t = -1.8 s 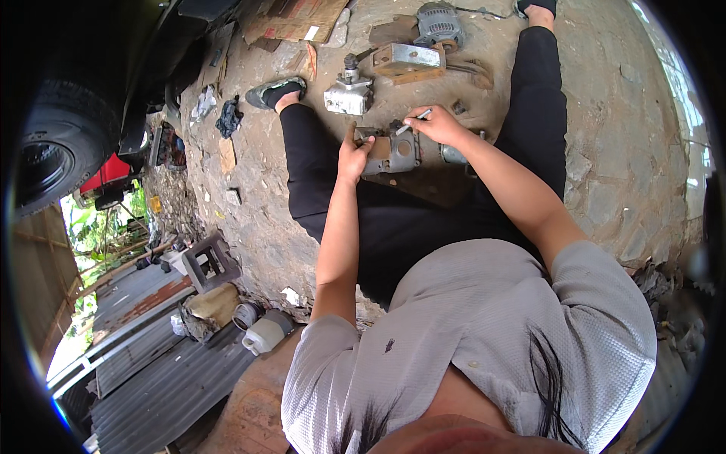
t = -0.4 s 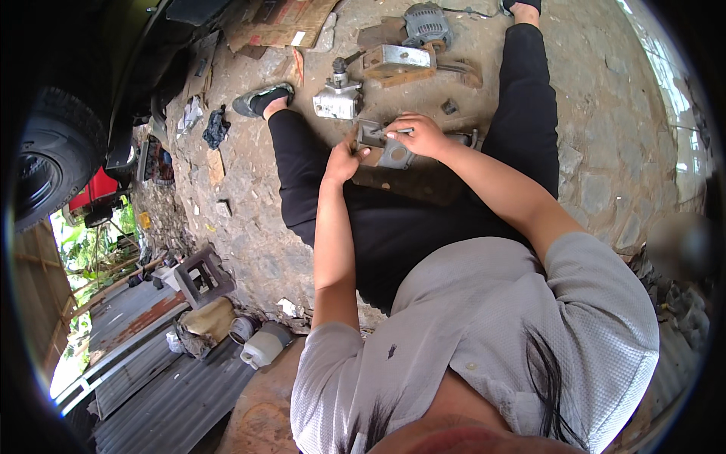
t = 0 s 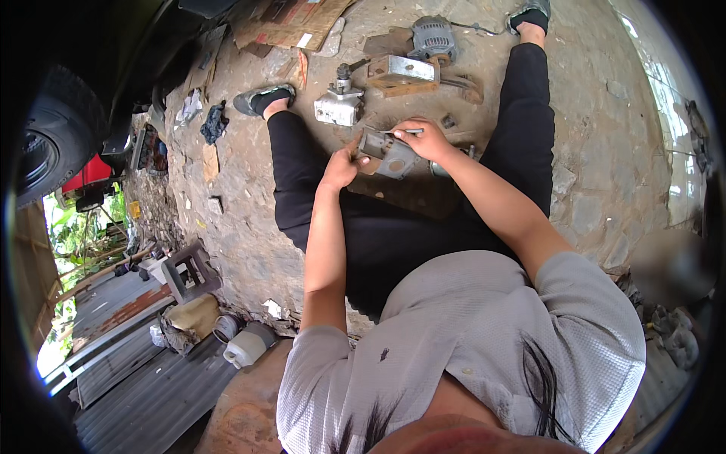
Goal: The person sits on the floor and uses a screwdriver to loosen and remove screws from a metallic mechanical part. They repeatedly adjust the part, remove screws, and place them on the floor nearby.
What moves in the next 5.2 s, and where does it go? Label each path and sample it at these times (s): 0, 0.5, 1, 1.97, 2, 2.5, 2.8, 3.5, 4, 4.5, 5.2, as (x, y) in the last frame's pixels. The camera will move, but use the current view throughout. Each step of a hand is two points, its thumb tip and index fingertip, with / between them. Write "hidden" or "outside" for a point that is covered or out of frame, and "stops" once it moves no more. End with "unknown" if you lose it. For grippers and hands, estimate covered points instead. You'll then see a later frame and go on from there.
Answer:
cast metal housing: (387, 153) (389, 153) (387, 153) (384, 152) (385, 151) (386, 150) (385, 153) (387, 152) (375, 139) (371, 154) (370, 154)
slim silver screwdriver: (403, 132) (407, 131) (410, 133) (420, 129) (420, 126) (425, 121) (424, 120) (427, 103) (420, 106) (408, 120) (396, 131)
left hand: (367, 160)/(361, 133) (369, 160)/(365, 132) (370, 159)/(366, 129) (369, 155)/(363, 127) (368, 155)/(363, 127) (370, 157)/(364, 128) (370, 157)/(365, 127) (384, 166)/(380, 131) (371, 159)/(383, 134) (383, 169)/(369, 155) (362, 157)/(362, 156)
right hand: (397, 131)/(396, 127) (402, 130)/(402, 127) (403, 132)/(402, 129) (411, 125)/(413, 128) (412, 123)/(413, 126) (416, 116)/(415, 119) (417, 116)/(417, 117) (429, 97)/(425, 101) (417, 102)/(416, 106) (404, 117)/(408, 121) (386, 134)/(391, 131)

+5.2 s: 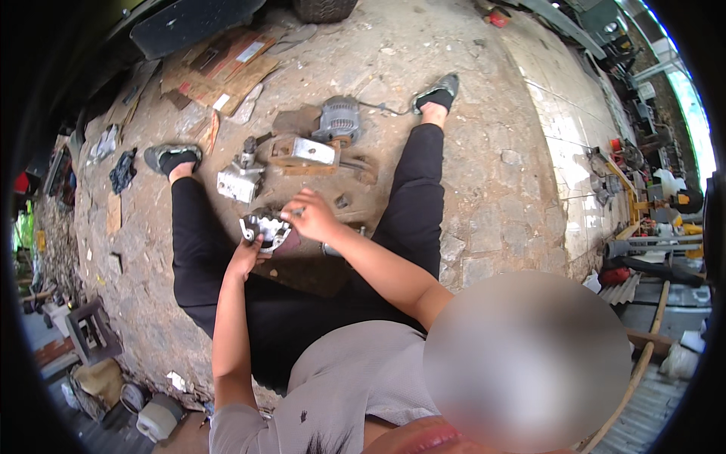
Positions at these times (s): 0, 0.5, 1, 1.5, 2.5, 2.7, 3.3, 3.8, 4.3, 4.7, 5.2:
cast metal housing: (265, 230) (278, 234) (286, 212) (280, 215) (261, 211) (259, 213) stops
slim silver screwdriver: (293, 212) (304, 214) (311, 210) (309, 212) (308, 208) (300, 216) (290, 215) stops
left hand: (258, 234)/(258, 232) (265, 231)/(264, 217) (278, 215)/(269, 204) (273, 212)/(265, 201) (239, 219)/(230, 223) (240, 222)/(226, 224) (232, 228)/(220, 224) (231, 224)/(222, 216) stops
right hand: (283, 216)/(288, 212) (296, 219)/(300, 215) (309, 209)/(310, 204) (307, 211)/(308, 208) (299, 209)/(302, 206) (295, 216)/(297, 214) (286, 215)/(288, 212) (288, 219)/(288, 215) (289, 216)/(288, 211) (288, 216)/(288, 211) (288, 219)/(289, 217)

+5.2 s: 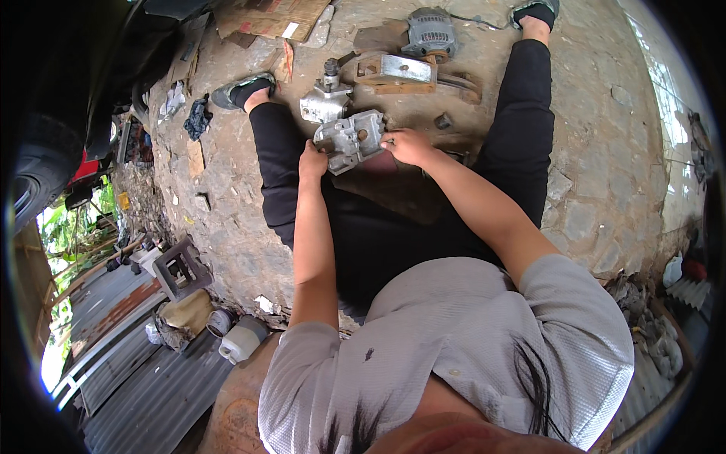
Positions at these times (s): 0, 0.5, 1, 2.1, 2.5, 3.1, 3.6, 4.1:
slim silver screwdriver: (388, 142) (443, 109) (450, 107) (423, 116) (396, 143) (421, 113) (421, 113) (404, 110)
left hand: (322, 148)/(313, 141) (325, 145)/(319, 141) (330, 140)/(325, 137) stops
right hand: (383, 142)/(384, 139) (434, 112)/(440, 112) (441, 109)/(444, 111) (411, 117)/(416, 114) (389, 145)/(389, 137) (419, 119)/(423, 112) (424, 122)/(424, 114) (398, 123)/(398, 120)

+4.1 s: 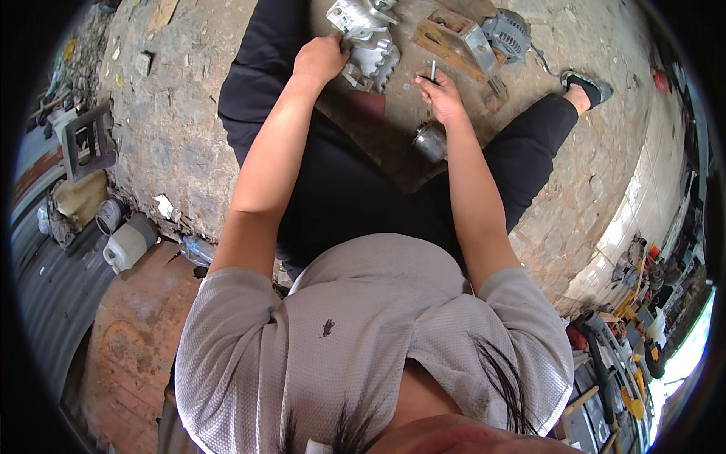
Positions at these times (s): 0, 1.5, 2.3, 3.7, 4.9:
cast metal housing: (370, 61) (366, 59) (345, 59) stops
slim silver screwdriver: (432, 73) (444, 94) (433, 86) (445, 83) (446, 83)
small screw: hidden hidden (399, 86) (401, 73) (401, 69)
left hand: (347, 50)/(336, 42) (347, 51)/(317, 39) (400, 89)/(394, 88) (396, 67)/(401, 66) (395, 66)/(399, 62)
right hand: (418, 80)/(418, 76) (422, 102)/(425, 97) (409, 94)/(415, 88) (444, 72)/(436, 73) (443, 74)/(437, 75)

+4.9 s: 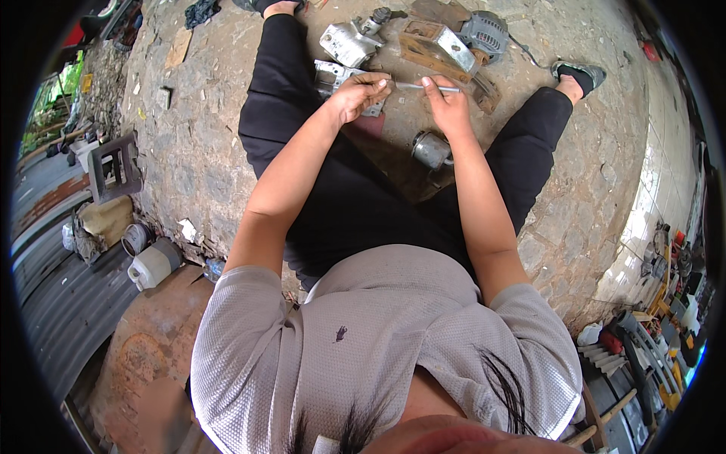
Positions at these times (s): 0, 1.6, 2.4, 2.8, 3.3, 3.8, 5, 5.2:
slim silver screwdriver: (429, 87) (430, 88) (429, 91) (429, 90) (436, 88) (407, 99) (473, 83) (472, 85)
left hand: (385, 82)/(388, 78) (388, 86)/(391, 84) (388, 84)/(390, 82) (389, 84)/(392, 81) (388, 81)/(391, 78) (393, 91)/(394, 89) (394, 101)/(391, 99) (394, 102)/(391, 100)
right hand: (423, 79)/(420, 82) (424, 79)/(425, 84) (423, 81)/(427, 86) (423, 82)/(428, 85) (427, 80)/(434, 81) (399, 99)/(398, 90) (461, 78)/(471, 82) (459, 80)/(469, 85)

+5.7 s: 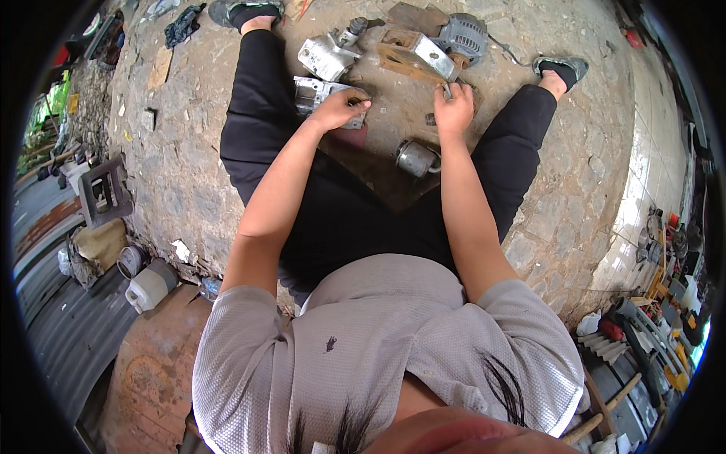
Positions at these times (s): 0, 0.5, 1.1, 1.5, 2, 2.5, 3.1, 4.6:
slim silver screwdriver: (447, 91) (452, 90) (462, 84) (447, 94) (452, 94) (428, 14) (391, 12) (462, 124)
dark brown sheet: (416, 18) (416, 18) (416, 18) (416, 18) (412, 24) stops
left hand: (370, 105)/(365, 101) (354, 91)/(351, 90) (337, 70)/(336, 68) (388, 14)/(375, 6) (396, 24)/(383, 20) (398, 35)/(384, 28) (407, 33)/(396, 29) (391, 9)/(381, 7)
right hand: (438, 88)/(447, 87) (441, 88)/(449, 85) (443, 81)/(451, 79) (430, 99)/(434, 96) (439, 95)/(443, 93) (422, 20)/(428, 13) (403, 19)/(395, 12) (443, 119)/(449, 113)

